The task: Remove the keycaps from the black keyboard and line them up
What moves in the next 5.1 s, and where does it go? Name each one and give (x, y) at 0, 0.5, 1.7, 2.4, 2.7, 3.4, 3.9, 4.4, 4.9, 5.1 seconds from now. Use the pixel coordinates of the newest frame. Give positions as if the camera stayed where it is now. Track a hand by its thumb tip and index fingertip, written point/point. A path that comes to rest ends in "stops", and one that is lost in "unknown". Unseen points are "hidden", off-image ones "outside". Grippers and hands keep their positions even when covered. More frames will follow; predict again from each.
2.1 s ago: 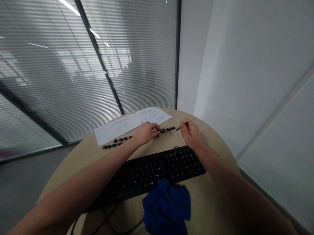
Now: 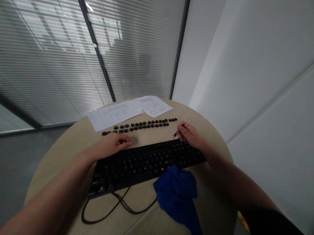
metal keycap puller: (181, 130) (182, 136) (181, 138) (165, 164) (164, 166) (173, 152) hidden hidden hidden hidden
small black keycap: hidden hidden (176, 141) (152, 151) (151, 151) (148, 149) (156, 155) (175, 126) (171, 123) (172, 123)
left hand: (131, 143)/(129, 147) (132, 149)/(130, 151) (133, 148)/(126, 152) (153, 153)/(152, 153) (151, 153)/(150, 155) (150, 152)/(147, 153) (156, 159)/(153, 159) (145, 152)/(145, 154) (141, 154)/(138, 158) (142, 154)/(138, 158)
right hand: (178, 127)/(178, 131) (178, 133)/(179, 140) (181, 135)/(181, 139) (161, 170)/(160, 168) (157, 173)/(160, 169) (167, 152)/(169, 153) (160, 159)/(159, 155) (176, 128)/(176, 126) (173, 125)/(172, 123) (174, 125)/(172, 123)

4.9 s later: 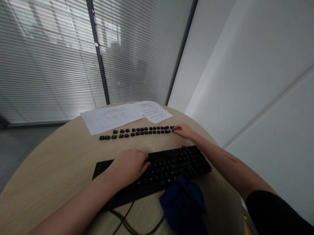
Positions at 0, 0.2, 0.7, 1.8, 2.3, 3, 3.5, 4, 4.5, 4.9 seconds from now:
metal keycap puller: hidden hidden (192, 124) (190, 145) (190, 145) (193, 146) (183, 176) (174, 184) (180, 169) hidden
small black keycap: hidden hidden hidden hidden hidden (185, 148) (167, 166) (158, 167) (157, 166) (164, 175)
left hand: (147, 163)/(143, 166) (147, 163)/(142, 167) (148, 163)/(142, 167) (128, 158)/(122, 162) (128, 159)/(121, 164) (128, 158)/(120, 163) (160, 169)/(158, 166) (158, 172)/(157, 172) (157, 170)/(156, 169) (163, 182)/(163, 180)
right hand: (175, 132)/(173, 130) (175, 132)/(173, 130) (191, 121)/(186, 124) (188, 141)/(187, 147) (185, 144)/(186, 150) (193, 140)/(191, 146) (180, 178)/(179, 183) (168, 189)/(170, 192) (175, 171)/(173, 170) (169, 182)/(165, 177)

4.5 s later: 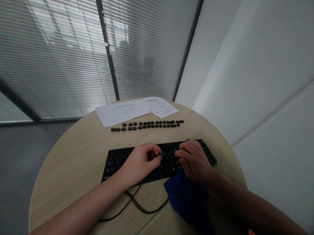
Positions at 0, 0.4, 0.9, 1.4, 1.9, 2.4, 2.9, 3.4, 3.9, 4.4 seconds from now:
metal keycap puller: (183, 158) hidden hidden hidden (204, 119) (203, 135) (201, 138) (199, 138) (205, 139) (185, 169)
small black keycap: (161, 154) (167, 163) (184, 124) (182, 124) stops
small black keycap: hidden hidden hidden hidden hidden hidden hidden hidden (196, 141) (167, 154)
left hand: (161, 158)/(161, 157) (166, 168)/(167, 167) (139, 137)/(139, 136) (136, 135)/(137, 135) (134, 135)/(134, 136) (139, 146)/(138, 148) unknown
right hand: (178, 159)/(176, 159) (172, 169)/(168, 164) (186, 126)/(184, 125) (183, 125)/(180, 123) (201, 112)/(193, 118) (200, 131)/(198, 134) (196, 134)/(194, 138) (194, 136)/(194, 140) (203, 133)/(202, 138) (181, 170)/(180, 173)

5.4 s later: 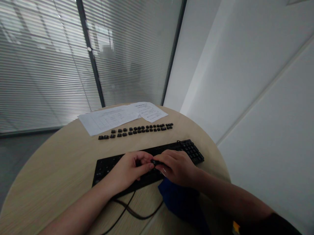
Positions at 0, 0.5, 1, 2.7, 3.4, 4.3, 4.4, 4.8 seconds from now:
metal keycap puller: hidden hidden hidden (193, 137) (192, 140) (195, 137) (195, 137) (187, 146)
small black keycap: (154, 162) (177, 126) (174, 126) stops
small black keycap: hidden hidden hidden hidden hidden hidden (187, 140) (174, 144)
left hand: (155, 165)/(155, 164) (133, 143)/(133, 141) (125, 138)/(125, 139) (133, 153)/(130, 157) (132, 153)/(129, 156) (132, 154)/(129, 157) (131, 154)/(129, 157) (147, 152)/(146, 151)
right hand: (158, 166)/(154, 161) (178, 128)/(177, 126) (175, 127)/(174, 126) (189, 134)/(189, 138) (188, 134)/(190, 139) unknown

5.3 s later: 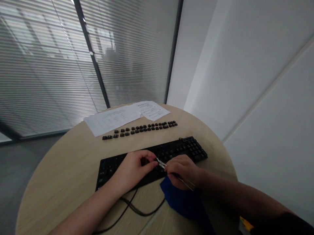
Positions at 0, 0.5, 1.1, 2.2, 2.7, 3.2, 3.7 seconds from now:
metal keycap puller: (173, 172) (169, 163) (171, 175) hidden hidden (205, 127) (199, 134)
small black keycap: (156, 160) (150, 152) (161, 164) (179, 123) stops
left hand: (157, 163)/(156, 163) (154, 155)/(150, 155) (161, 169)/(159, 166) (124, 137)/(125, 139) (124, 138)/(124, 140) (131, 145)/(130, 149) (134, 154)/(133, 154)
right hand: (170, 175)/(169, 178) (167, 167)/(168, 170) (164, 170)/(163, 164) (180, 124)/(179, 124) (180, 124)/(179, 123) (208, 118)/(199, 125) (194, 129)/(194, 133)

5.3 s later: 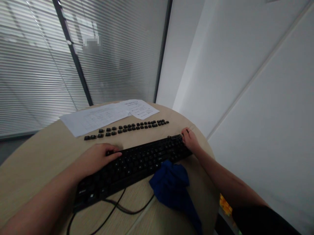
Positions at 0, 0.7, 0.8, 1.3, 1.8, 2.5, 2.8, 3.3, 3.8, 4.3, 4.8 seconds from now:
metal keycap puller: (186, 133) (183, 131) (183, 130) (181, 133) (186, 133) (164, 169) (160, 175) hidden hidden hidden hidden
small black keycap: hidden hidden hidden hidden (175, 137) (148, 155) (144, 160) (146, 158) (152, 167) (171, 120) (170, 121)
left hand: (122, 153)/(119, 156) (122, 153)/(119, 156) (122, 153)/(119, 156) (122, 153)/(119, 155) (121, 153)/(119, 156) (146, 162)/(148, 154) (147, 164)/(146, 163) (147, 162)/(148, 162) (150, 171)/(152, 168) (106, 134)/(106, 136) (109, 140)/(110, 142)
right hand: (182, 130)/(181, 134) (180, 129)/(180, 133) (179, 130)/(179, 134) (178, 133)/(178, 136) (185, 128)/(184, 133) (163, 174)/(159, 178) (162, 180)/(159, 184) (162, 161)/(153, 155) (156, 167)/(155, 164) (172, 122)/(172, 121) (172, 123)/(171, 122)

